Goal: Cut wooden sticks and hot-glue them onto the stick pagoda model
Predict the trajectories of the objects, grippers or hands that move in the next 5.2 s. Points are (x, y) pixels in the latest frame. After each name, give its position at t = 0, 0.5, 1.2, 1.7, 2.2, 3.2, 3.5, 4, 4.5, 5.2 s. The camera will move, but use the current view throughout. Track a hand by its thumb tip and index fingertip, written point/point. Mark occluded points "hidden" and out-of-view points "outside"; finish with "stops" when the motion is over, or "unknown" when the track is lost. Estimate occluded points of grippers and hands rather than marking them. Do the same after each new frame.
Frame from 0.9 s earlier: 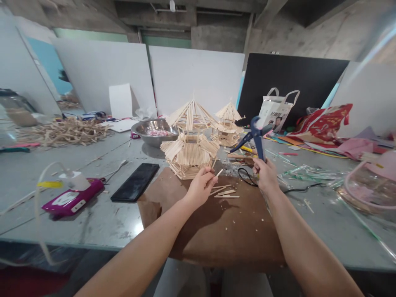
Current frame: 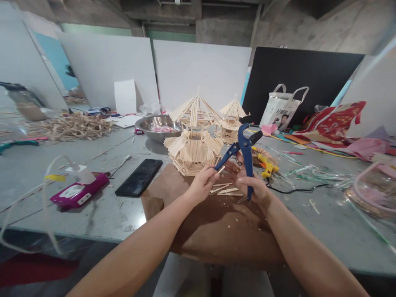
blue-handled cutter: (244, 153) (255, 158) (227, 167) (227, 167) (226, 168) stops
short wooden stick: (221, 170) (227, 176) (212, 166) stops
left hand: (219, 175)/(217, 184) (224, 179)/(224, 188) (213, 170)/(216, 169) (211, 169)/(215, 170) (212, 169)/(215, 169) (212, 170)/(216, 170) (212, 170)/(215, 174) (211, 170)/(214, 172) (212, 170)/(217, 169) (212, 170)/(217, 166)
right hand: (239, 178)/(233, 168) (242, 169)/(236, 165) (232, 181)/(229, 165) stops

